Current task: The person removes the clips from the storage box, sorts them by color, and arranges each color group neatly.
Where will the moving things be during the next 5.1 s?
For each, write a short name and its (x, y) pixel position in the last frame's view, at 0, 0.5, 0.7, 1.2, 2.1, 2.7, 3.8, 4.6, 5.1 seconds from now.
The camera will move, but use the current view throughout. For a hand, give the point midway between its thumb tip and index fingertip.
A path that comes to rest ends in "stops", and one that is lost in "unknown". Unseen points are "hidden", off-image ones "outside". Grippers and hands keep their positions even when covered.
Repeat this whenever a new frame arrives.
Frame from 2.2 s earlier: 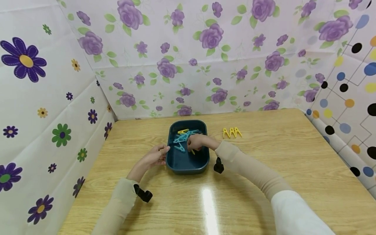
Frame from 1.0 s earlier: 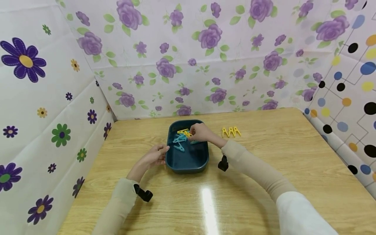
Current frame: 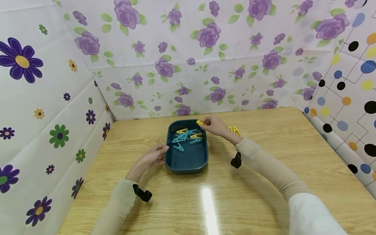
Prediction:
yellow clip: (200, 123) (204, 124) (206, 124) (214, 126) (237, 125) (244, 128) stops
right hand: (199, 125) (203, 126) (206, 127) (213, 129) (235, 129) (241, 131) (242, 129) (224, 123) (212, 124)

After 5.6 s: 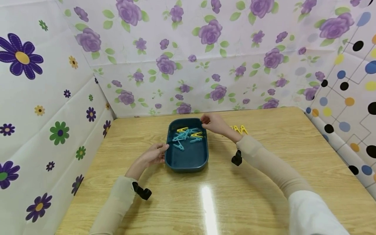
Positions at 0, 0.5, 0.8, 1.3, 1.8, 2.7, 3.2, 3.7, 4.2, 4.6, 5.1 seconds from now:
yellow clip: (196, 135) (196, 135) (196, 135) (196, 135) (193, 135) (192, 136) (194, 128) (200, 125) (216, 125) (232, 123) (245, 123)
right hand: (199, 123) (193, 127) (194, 132) (197, 134) (194, 133) (189, 135) (192, 127) (198, 125) (212, 125) (228, 123) (241, 124)

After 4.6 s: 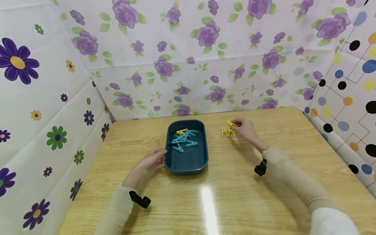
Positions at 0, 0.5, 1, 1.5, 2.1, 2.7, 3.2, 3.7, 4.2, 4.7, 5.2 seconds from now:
yellow clip: (231, 124) (244, 124) (250, 128) (248, 130) stops
right hand: (227, 124) (240, 125) (245, 130) (246, 131) (248, 127) (245, 126) (241, 122) (234, 120) (219, 117) (203, 122) (187, 122)

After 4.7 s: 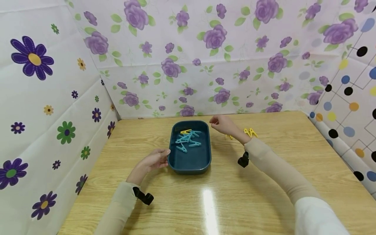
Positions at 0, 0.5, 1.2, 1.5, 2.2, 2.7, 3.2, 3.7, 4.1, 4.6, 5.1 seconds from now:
yellow clip: (186, 132) (186, 132) (184, 133) (184, 135) (187, 138) (186, 136) (186, 138) (188, 138) (184, 135) (189, 128) (201, 125)
right hand: (208, 123) (192, 122) (183, 131) (184, 134) (190, 136) (187, 138) (190, 137) (183, 137) (186, 137) (193, 132) (202, 128)

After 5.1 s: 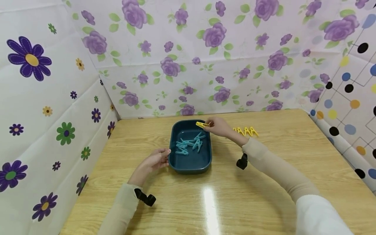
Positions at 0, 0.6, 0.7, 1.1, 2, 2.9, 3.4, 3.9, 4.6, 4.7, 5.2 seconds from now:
yellow clip: (201, 125) (217, 127) (218, 128) (220, 130) (235, 130) (254, 125) (261, 128) stops
right hand: (202, 127) (215, 130) (216, 131) (219, 133) (233, 133) (251, 127) (258, 133) (260, 134) (255, 124) (251, 123) (239, 122)

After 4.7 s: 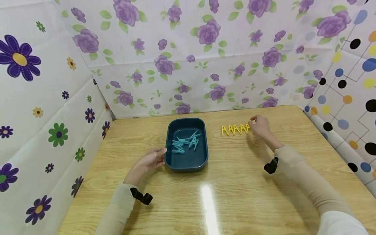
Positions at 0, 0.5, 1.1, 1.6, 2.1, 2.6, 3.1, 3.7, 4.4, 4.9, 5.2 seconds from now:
teal clip: hidden hidden hidden hidden (189, 143) (191, 139) (197, 130) (218, 132) (221, 139) (220, 143) (220, 143)
right hand: (247, 120) (234, 120) (199, 130) (191, 139) (188, 144) (190, 142) (197, 133) (217, 139) (220, 144) (218, 141) (211, 131)

